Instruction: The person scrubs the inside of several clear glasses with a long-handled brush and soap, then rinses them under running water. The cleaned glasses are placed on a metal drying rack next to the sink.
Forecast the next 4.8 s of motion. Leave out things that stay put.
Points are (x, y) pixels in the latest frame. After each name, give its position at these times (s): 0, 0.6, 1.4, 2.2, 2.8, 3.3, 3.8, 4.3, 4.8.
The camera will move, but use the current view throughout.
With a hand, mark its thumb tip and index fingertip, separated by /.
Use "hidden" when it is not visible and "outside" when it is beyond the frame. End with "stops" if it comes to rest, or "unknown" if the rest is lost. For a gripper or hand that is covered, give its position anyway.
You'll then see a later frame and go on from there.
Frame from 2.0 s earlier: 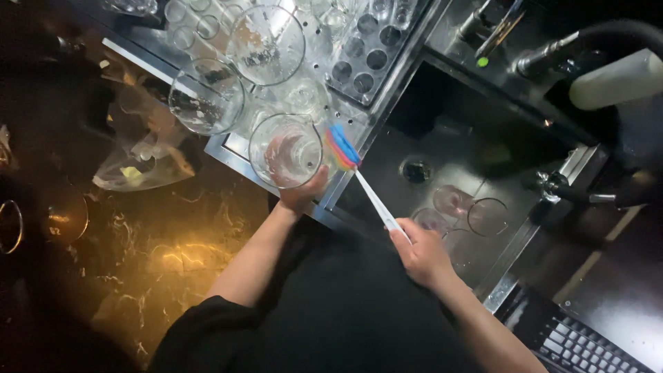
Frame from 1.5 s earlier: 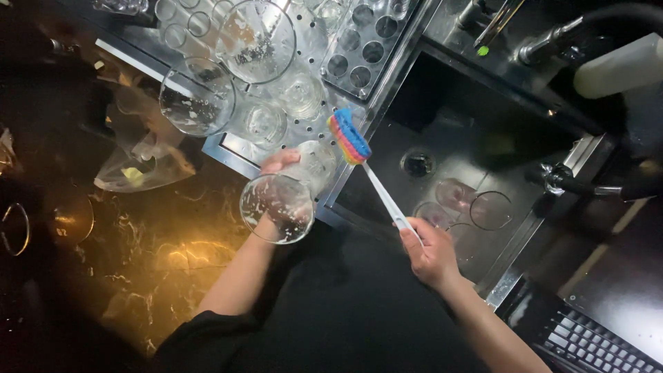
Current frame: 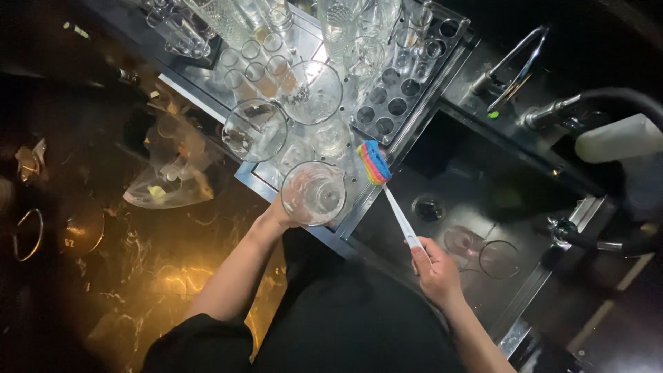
rainbow sponge brush with white handle: (393, 202) (395, 203) (410, 197) (415, 196) (409, 192) (414, 119) (442, 146) (566, 228) (566, 232)
clear glass carafe: (317, 194) (318, 192) (321, 192) (327, 176) stops
small pale scrap: hidden hidden hidden hidden hidden hidden (374, 188) (484, 207) hidden
left hand: (328, 215)/(324, 171) (331, 225)/(332, 179) (307, 207)/(300, 196) (302, 210)/(296, 201) (283, 186)/(284, 188) (311, 212)/(311, 204) (353, 230)/(350, 228) (456, 214)/(456, 211) (514, 124)/(516, 120)
right hand: (417, 246)/(407, 244) (419, 246)/(409, 245) (431, 242)/(422, 243) (435, 242)/(426, 242) (428, 238)/(418, 237) (365, 171)/(377, 172) (379, 189)/(379, 188) (461, 226)/(478, 246) (482, 233)/(491, 248)

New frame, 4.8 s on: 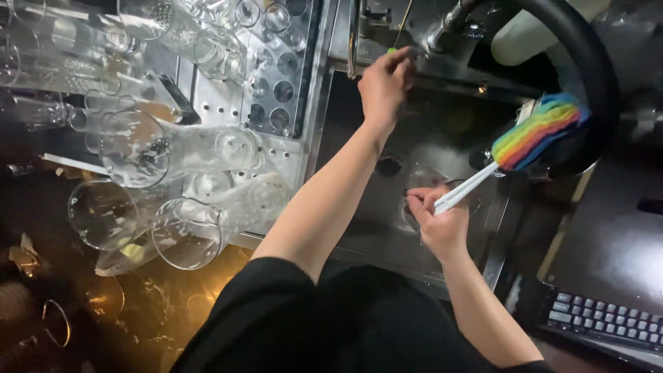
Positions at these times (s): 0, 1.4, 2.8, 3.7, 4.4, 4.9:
rainbow sponge brush with white handle: (492, 168) (408, 173) (385, 162) (494, 193) (471, 150) (455, 121)
glass carafe with pink-stained base: (397, 234) (397, 234) (397, 234) (397, 234) (397, 234) (423, 241)
clear drinking glass with pinkish tint: (415, 213) (415, 213) (402, 195) (381, 186) (338, 150) hidden
black flexible faucet hose with spray head: (599, 73) (599, 73) (599, 73) (593, 82) (521, 88) (532, 77)
left hand: (407, 62)/(410, 54) (291, 214)/(286, 199) (391, 227)/(388, 181) (378, 216)/(367, 174) (344, 160)/(316, 151) (416, 238)/(423, 237)
right hand: (411, 197)/(423, 210) (406, 216)/(410, 206) (393, 206)/(410, 214) (541, 185)/(588, 155) (455, 181)/(437, 159) (464, 74)/(491, 29)

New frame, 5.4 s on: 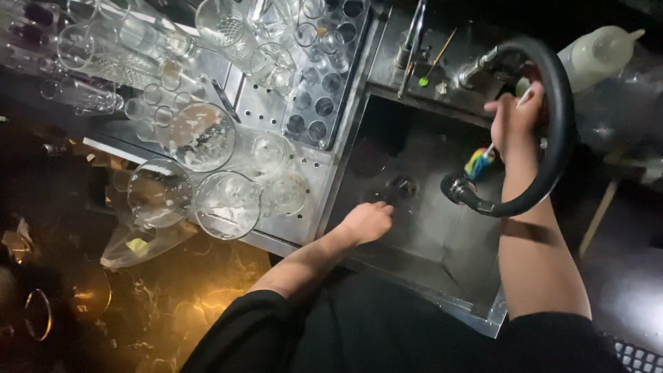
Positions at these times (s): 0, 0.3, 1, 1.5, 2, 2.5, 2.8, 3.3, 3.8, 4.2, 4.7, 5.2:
rainbow sponge brush with white handle: (491, 148) (475, 177) (431, 256) (433, 259) (447, 212) (458, 175) (478, 152) (437, 197) (479, 246) (515, 246) (468, 250) (451, 241)
glass carafe with pink-stained base: (381, 202) (360, 199) hidden hidden hidden hidden hidden hidden hidden hidden (369, 203) (410, 232)
black flexible faucet hose with spray head: (561, 112) (561, 112) (512, 126) (513, 125) (493, 114) (493, 110) (493, 110) (493, 110) (547, 125) (601, 124) stops
left hand: (384, 225)/(379, 227) (368, 211)/(368, 213) (370, 210)/(376, 198) (377, 213)/(374, 206) (368, 211)/(371, 209) (373, 189)/(372, 187) (372, 187)/(370, 185) (370, 182)/(368, 185) (370, 181)/(372, 176) (365, 182)/(375, 161) (369, 210)/(370, 211) (383, 203)/(380, 207)
right hand: (505, 100)/(521, 81) (494, 152)/(490, 116) (382, 209)/(382, 189) (382, 205)/(385, 187) (377, 187)/(384, 163) (495, 113)/(510, 91) (511, 68)/(503, 74) (429, 171)/(431, 138) (478, 207)/(474, 208) (563, 199)/(574, 209) (452, 229)/(451, 222) (452, 231)/(447, 222)

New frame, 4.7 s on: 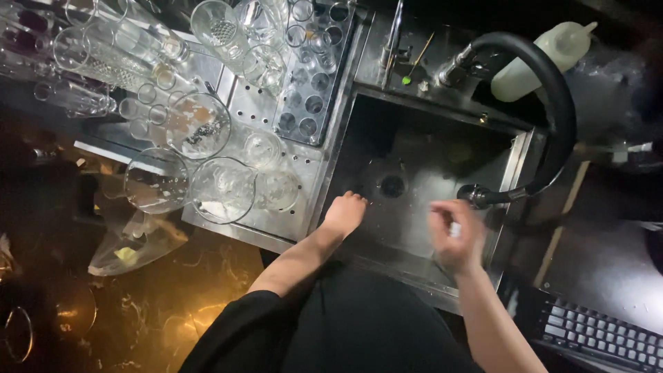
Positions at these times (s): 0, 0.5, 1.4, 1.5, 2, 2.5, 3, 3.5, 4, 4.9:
rainbow sponge brush with white handle: (454, 232) (438, 227) (485, 238) (483, 240) (468, 255) (476, 223) (483, 236) (518, 249) (367, 213) (359, 197)
glass carafe with pink-stained base: (358, 195) (399, 219) (412, 227) (412, 228) (445, 220) (438, 194) (407, 217) (359, 208) (362, 206) (351, 196)
left hand: (360, 207)/(360, 208) (373, 199)/(371, 203) (355, 198)/(361, 207) (356, 198)/(361, 207) (371, 190)/(370, 190) (420, 224)/(344, 135) (418, 238)/(406, 187) (379, 225)/(378, 190) (374, 199)/(385, 188) (374, 192)/(384, 181)
right hand: (437, 214)/(436, 207) (439, 218)/(433, 209) (492, 207)/(489, 199) (490, 205)/(488, 198) (524, 220)/(495, 199) (465, 205)/(475, 198) (584, 256)/(533, 231) (654, 292)/(620, 276) (429, 219)/(422, 220) (402, 223)/(409, 214)

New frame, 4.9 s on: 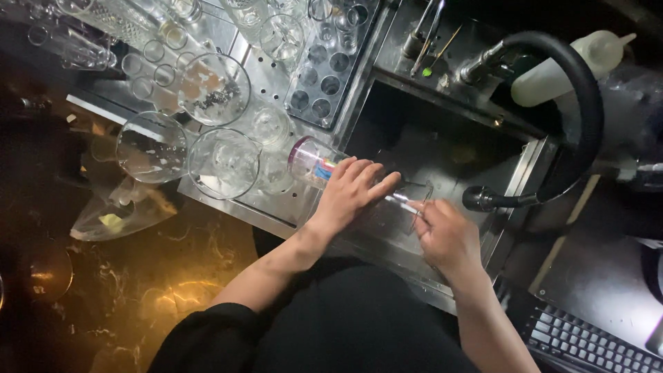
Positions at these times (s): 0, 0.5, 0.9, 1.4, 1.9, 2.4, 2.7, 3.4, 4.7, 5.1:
rainbow sponge brush with white handle: (368, 186) (356, 185) (353, 181) (354, 179) (352, 183) (354, 186) (386, 189) (439, 216) (475, 229) (469, 226)
left hand: (384, 183)/(397, 174) (387, 188)/(397, 179) (386, 186)/(395, 180) (382, 185)/(394, 180) (381, 186)/(396, 182) (383, 185)/(393, 179) (380, 183)/(394, 177) (372, 177)/(393, 172) (375, 197)/(389, 164) (370, 197)/(387, 162)
right hand: (409, 217)/(417, 210) (399, 214)/(403, 210) (400, 210)/(400, 210) (403, 208)/(402, 205) (401, 210)/(399, 210) (403, 208)/(401, 208) (430, 214)/(425, 221) (484, 239)/(473, 246) (546, 264)/(540, 261) (536, 259)/(523, 259)

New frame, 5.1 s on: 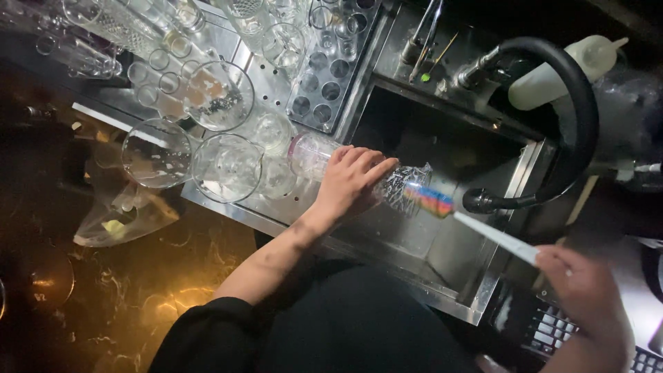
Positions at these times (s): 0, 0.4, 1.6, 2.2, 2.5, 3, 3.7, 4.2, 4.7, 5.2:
rainbow sponge brush with white handle: (474, 225) (484, 223) (416, 189) (371, 177) (371, 178) (368, 176) (356, 171) (356, 169) (355, 162) (360, 172)
glass carafe with pink-stained base: (359, 174) (356, 179) (345, 167) (315, 153) (305, 141) (297, 129) (285, 136) (289, 134) (288, 130) (292, 129)
left hand: (376, 197)/(394, 161) (380, 189)/(394, 169) (364, 183)/(351, 141) (330, 152)/(301, 129) (327, 143)/(303, 124) (332, 139)/(293, 113) (325, 142)/(272, 124) (321, 146)/(269, 130) (321, 143)/(270, 127) (318, 150)/(271, 128)
right hand: (543, 256)/(530, 256) (557, 253)/(545, 253) (459, 242)/(445, 241) (401, 226)/(388, 218) (400, 227)/(388, 219) (398, 224)/(387, 216) (392, 214)/(380, 211) (383, 208)/(374, 208) (390, 207)/(379, 209) (389, 213)/(379, 211)

